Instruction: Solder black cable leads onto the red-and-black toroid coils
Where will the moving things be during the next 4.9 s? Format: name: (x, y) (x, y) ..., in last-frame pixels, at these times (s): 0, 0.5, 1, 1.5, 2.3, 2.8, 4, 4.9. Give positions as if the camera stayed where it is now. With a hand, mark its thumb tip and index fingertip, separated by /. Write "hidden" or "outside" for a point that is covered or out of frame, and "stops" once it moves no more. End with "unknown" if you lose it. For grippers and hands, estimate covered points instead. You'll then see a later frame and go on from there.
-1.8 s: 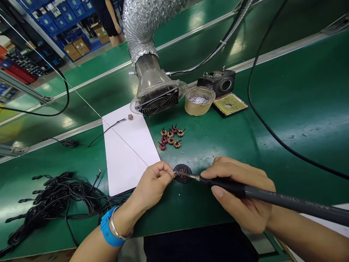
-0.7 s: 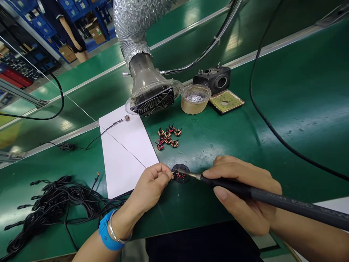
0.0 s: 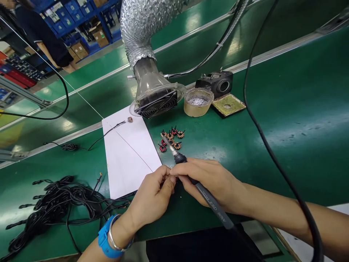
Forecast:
soldering iron: (201, 188) (196, 194) (285, 210) (286, 215) (292, 226) (294, 221) (202, 183) (208, 191)
thin solder wire: (103, 119) (102, 127) (104, 131) (105, 131) (107, 133) (106, 133) hidden (100, 121)
left hand: (175, 175)/(175, 186) (178, 178)/(172, 187) (179, 181)/(180, 188) (179, 181)/(180, 190) stops
right hand: (186, 177)/(171, 175) (186, 182)/(170, 178) (241, 200)/(228, 181) (241, 204)/(227, 193) (245, 213)/(231, 200) (246, 207)/(240, 190) (187, 175)/(177, 180) (193, 179)/(184, 186)

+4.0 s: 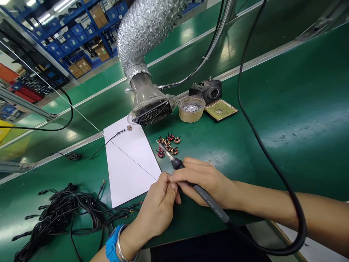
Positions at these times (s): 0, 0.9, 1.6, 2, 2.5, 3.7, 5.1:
soldering iron: (196, 187) (203, 194) (267, 187) (260, 187) (261, 198) (270, 189) (262, 192)
black cable: hidden (121, 211) (129, 209) (130, 208) (130, 208) (130, 202) (128, 204)
thin solder wire: hidden (102, 132) (107, 136) (109, 137) (109, 138) (110, 138) (106, 136)
right hand: (183, 180)/(173, 184) (189, 183)/(180, 190) (230, 183)/(217, 173) (225, 185)/(216, 177) (228, 194)/(214, 185) (233, 184)/(221, 173) (226, 187)/(212, 176)

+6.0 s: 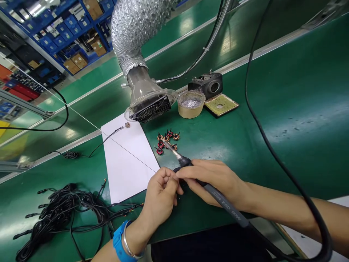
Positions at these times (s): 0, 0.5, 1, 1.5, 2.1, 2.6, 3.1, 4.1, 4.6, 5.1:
soldering iron: (208, 188) (267, 184) (261, 186) (267, 193) (269, 184) (244, 126) (204, 184) (196, 165) (196, 174) (195, 169)
red-and-black toroid coil: (181, 177) (182, 177) (182, 177) (182, 176) (181, 176) (180, 178) (180, 179) (174, 175) (180, 175) (186, 175)
black cable: (127, 205) (129, 206) (129, 206) (130, 205) (130, 205) (124, 207) (126, 207) (109, 209) (113, 205) (115, 204)
thin solder wire: (101, 131) (105, 135) (107, 136) (107, 136) (106, 135) (102, 132) (103, 133) (100, 106) stops
left hand: (177, 173)/(177, 182) (177, 172)/(178, 181) (177, 171)/(179, 182) (178, 172)/(179, 182) (178, 173)/(178, 183) (183, 182)/(176, 178) (181, 186)/(178, 172) (163, 181)/(166, 179) (165, 183)/(170, 181) (166, 184)/(171, 182)
right hand: (191, 175)/(179, 177) (227, 180)/(214, 170) (226, 186)/(216, 177) (231, 188)/(219, 181) (230, 178)/(219, 170) (215, 119)/(210, 107) (187, 179)/(180, 179) (175, 171)/(172, 166) (177, 176)/(169, 172) (179, 179)/(168, 168)

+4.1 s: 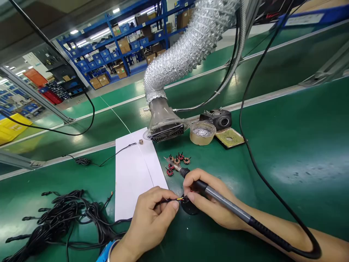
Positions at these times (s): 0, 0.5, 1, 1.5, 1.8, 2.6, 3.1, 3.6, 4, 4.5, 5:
soldering iron: (210, 191) (209, 200) (208, 196) (205, 198) (205, 195) (206, 195) (206, 194) (205, 193) (207, 190) (213, 202) (215, 208)
red-and-black toroid coil: (187, 198) (192, 200) (198, 202) (196, 204) (195, 202) (197, 204) (193, 203) (193, 204) (195, 202) (200, 208) (202, 207)
black cable: (121, 221) (126, 216) (129, 215) (130, 215) (130, 215) (129, 218) (128, 215) (126, 216) (126, 215) (127, 216) (124, 217)
left hand: (175, 202)/(177, 202) (176, 206)/(181, 204) (178, 206)/(182, 205) (177, 205)/(180, 205) (177, 204)/(180, 205) (180, 208)/(182, 209) (178, 205)/(180, 206) (178, 205)/(180, 206) (178, 206)/(180, 208) (180, 208)/(184, 205) (183, 209)/(185, 208)
right hand: (189, 194)/(186, 188) (190, 200)/(182, 194) (191, 203)/(181, 190) (197, 211)/(180, 195) (192, 209)/(179, 189) (190, 205)/(177, 185) (202, 212)/(179, 185) (195, 211)/(179, 183) (193, 208)/(182, 184) (197, 209)/(186, 195) (194, 203)/(188, 202)

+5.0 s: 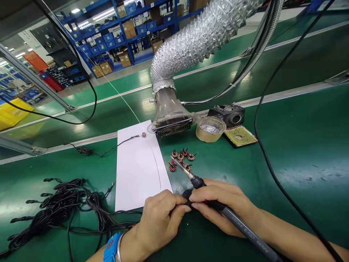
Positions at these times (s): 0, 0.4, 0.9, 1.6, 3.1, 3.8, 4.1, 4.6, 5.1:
soldering iron: (222, 209) (223, 208) (224, 207) (220, 204) (146, 155) (205, 172) (217, 198) (210, 205) (214, 207)
red-and-black toroid coil: (205, 204) (207, 203) (204, 201) hidden hidden (147, 143) stops
black cable: (125, 212) (124, 213) (123, 214) (117, 219) (101, 159) (107, 154) stops
thin solder wire: (134, 114) (134, 114) (134, 114) (134, 114) (86, 128) (127, 117) (134, 119) (128, 124) (132, 121)
copper-and-black toroid coil: hidden hidden hidden hidden hidden (188, 169) (195, 191) (192, 198) (192, 201)
black cable: hidden hidden hidden hidden hidden (105, 222) (119, 223) (125, 221) (122, 224)
left hand: (185, 206)/(187, 205) (184, 204)/(186, 204) (185, 204)/(186, 206) (171, 220)/(165, 196) (72, 162)/(75, 160) (185, 214)/(192, 224) (180, 206)/(189, 210) (183, 211)/(186, 190) (186, 211)/(189, 194)
right hand: (199, 201)/(194, 200) (201, 204)/(193, 200) (200, 205)/(192, 198) (206, 204)/(197, 202) (140, 150)/(136, 147) (192, 172)/(193, 166) (196, 190)/(196, 187) (195, 202)/(193, 196) (200, 204)/(195, 200)

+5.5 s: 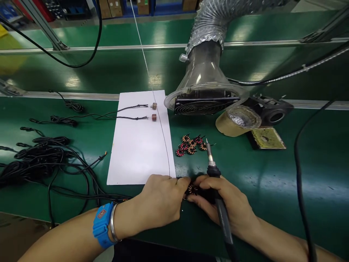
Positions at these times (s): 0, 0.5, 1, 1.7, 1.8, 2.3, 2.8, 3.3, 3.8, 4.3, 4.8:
soldering iron: (219, 200) (229, 198) (232, 201) (220, 204) (225, 206) (229, 200) (213, 199) (214, 202) (232, 195) (251, 197) (226, 195)
thin solder wire: (149, 79) (146, 84) (145, 85) (147, 92) (147, 93) (148, 92) (143, 86) (136, 84) (138, 83) (142, 81) (149, 82)
copper-and-black toroid coil: (191, 189) (194, 189) (200, 187) (201, 187) (201, 187) (201, 186) (197, 188) (195, 189) (197, 189) (193, 188) hidden
black cable: (109, 196) (110, 195) (122, 191) (127, 191) (126, 191) (125, 191) (119, 193) (114, 195) (114, 198) stops
left hand: (180, 195)/(188, 184) (181, 188)/(188, 180) (185, 185)/(185, 194) (187, 187)/(182, 194) (189, 189)/(183, 194) (185, 191)/(184, 198) (181, 195)/(186, 180) (179, 189)/(183, 177) (189, 187)/(186, 186) (184, 185)/(183, 189) (196, 183)/(191, 189)
right hand: (195, 193)/(200, 190) (205, 188)/(206, 183) (210, 189)/(208, 183) (205, 189)/(200, 185) (208, 189)/(203, 185) (211, 190)/(208, 181) (202, 191)/(196, 182) (201, 191)/(195, 188) (212, 191)/(211, 184) (221, 190)/(220, 177) (209, 187)/(205, 179)

